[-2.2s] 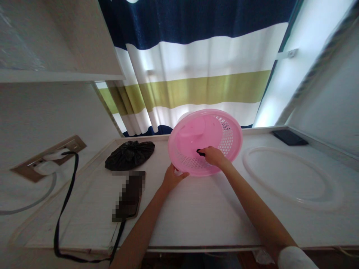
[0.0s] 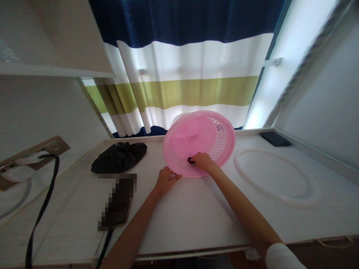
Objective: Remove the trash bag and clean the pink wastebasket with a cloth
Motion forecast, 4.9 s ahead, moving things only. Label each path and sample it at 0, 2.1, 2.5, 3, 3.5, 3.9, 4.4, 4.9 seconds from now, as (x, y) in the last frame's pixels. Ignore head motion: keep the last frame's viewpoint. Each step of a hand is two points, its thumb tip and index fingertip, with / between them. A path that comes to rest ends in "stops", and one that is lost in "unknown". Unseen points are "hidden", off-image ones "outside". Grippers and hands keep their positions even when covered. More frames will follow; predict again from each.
pink wastebasket: (198, 143) hidden (200, 138) (201, 137) (201, 136) (198, 138) stops
black cloth: (191, 160) (189, 164) (189, 166) (188, 164) (186, 162) (190, 174) (188, 152) (192, 165)
right hand: (195, 161)/(191, 162) (194, 164)/(190, 167) (195, 167)/(189, 166) (193, 166)/(188, 164) (191, 164)/(186, 162) (197, 174)/(189, 172) (190, 153)/(189, 154) (195, 168)/(192, 167)

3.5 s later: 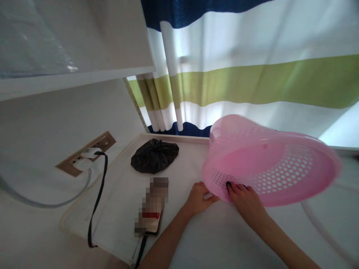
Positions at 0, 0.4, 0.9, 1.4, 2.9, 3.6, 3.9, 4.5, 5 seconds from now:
pink wastebasket: (263, 161) (255, 161) (255, 163) (256, 165) (251, 165) (253, 164) (252, 164) (250, 165) (245, 165)
black cloth: (229, 186) (237, 210) (231, 171) (238, 195) (233, 188) (229, 176) (236, 198) (241, 221) (243, 220)
left hand: (220, 199)/(219, 193) (222, 200)/(221, 195) (222, 201)/(221, 194) (222, 201)/(220, 193) (219, 200)/(213, 185) stops
right hand: (237, 193)/(228, 185) (249, 217)/(234, 206) (235, 175)/(232, 173) (245, 203)/(238, 197) (237, 195)/(231, 189) (233, 179)/(230, 179) (243, 205)/(238, 203) (249, 229)/(243, 227) (245, 230)/(243, 229)

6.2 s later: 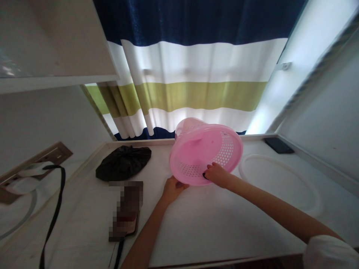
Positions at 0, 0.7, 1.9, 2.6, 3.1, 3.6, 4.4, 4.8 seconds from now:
pink wastebasket: (204, 152) (205, 150) (208, 148) (212, 152) (206, 151) (206, 151) (209, 149) (212, 155)
black cloth: (205, 175) (199, 159) (203, 188) (199, 162) (192, 170) (195, 180) (195, 155) (196, 164)
left hand: (188, 186)/(187, 181) (189, 187)/(188, 180) (186, 186)/(184, 182) (186, 182)/(184, 177) (183, 181)/(181, 177) (183, 181)/(181, 179) (186, 183)/(184, 175) (194, 193)/(191, 179)
right hand: (209, 175)/(209, 178) (203, 161)/(202, 163) (207, 187)/(207, 192) (203, 163)/(199, 164) (196, 172)/(190, 171) (202, 184)/(193, 182) (201, 159)/(192, 155) (197, 165)/(193, 161)

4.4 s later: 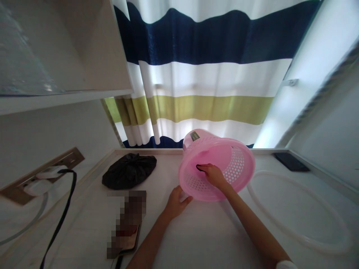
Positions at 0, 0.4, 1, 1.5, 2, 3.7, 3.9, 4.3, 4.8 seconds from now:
pink wastebasket: (215, 162) (218, 169) (223, 169) (225, 169) (224, 169) (220, 169) stops
black cloth: (200, 167) (201, 176) (209, 168) (205, 175) (205, 178) (207, 187) (210, 194) (211, 178) (212, 187)
left hand: (191, 197)/(189, 187) (199, 209)/(196, 192) (203, 204)/(199, 193) (205, 202)/(201, 190) (203, 202)/(199, 189) (205, 205)/(203, 193) stops
right hand: (207, 171)/(198, 167) (203, 178)/(198, 173) (207, 169)/(207, 166) (203, 176)/(205, 175) (204, 180)/(201, 177) (208, 189)/(202, 187) (212, 197)/(206, 196) (212, 180)/(207, 177) (214, 190)/(207, 188)

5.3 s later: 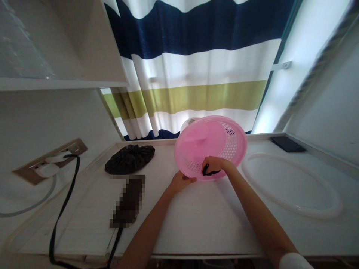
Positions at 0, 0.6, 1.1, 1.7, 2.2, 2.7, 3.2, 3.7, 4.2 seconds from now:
black cloth: (208, 171) (208, 156) (206, 161) (209, 168) (211, 159) (205, 160) (208, 168) (210, 158) (207, 159)
left hand: (196, 180)/(195, 173) (196, 180)/(195, 172) (195, 179)/(195, 173) (195, 178)/(193, 174) (194, 177)/(193, 171) (192, 175)/(191, 171) (191, 174)/(189, 171) (183, 169)/(180, 167) (192, 178)/(189, 176)
right hand: (208, 173)/(202, 173) (208, 158)/(205, 155) (207, 163)/(203, 161) (210, 172)/(204, 170) (213, 162)/(206, 159) (208, 163)/(201, 160) (211, 171)/(202, 170) (211, 163)/(204, 159) (209, 163)/(202, 159)

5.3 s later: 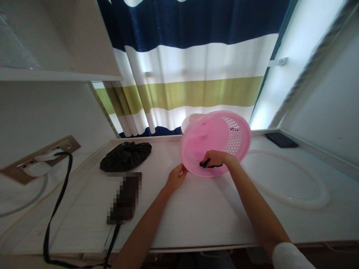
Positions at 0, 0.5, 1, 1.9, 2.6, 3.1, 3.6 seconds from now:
black cloth: (206, 164) (211, 169) (216, 149) (206, 163) (200, 146) (237, 132) (232, 136)
left hand: (186, 171)/(189, 169) (188, 174)/(190, 172) (194, 173)/(193, 170) stops
right hand: (208, 167)/(202, 165) (209, 170)/(208, 172) (221, 150)/(219, 149) (203, 160)/(199, 159) (200, 135)/(195, 137) (237, 128)/(239, 123) (233, 132)/(236, 129)

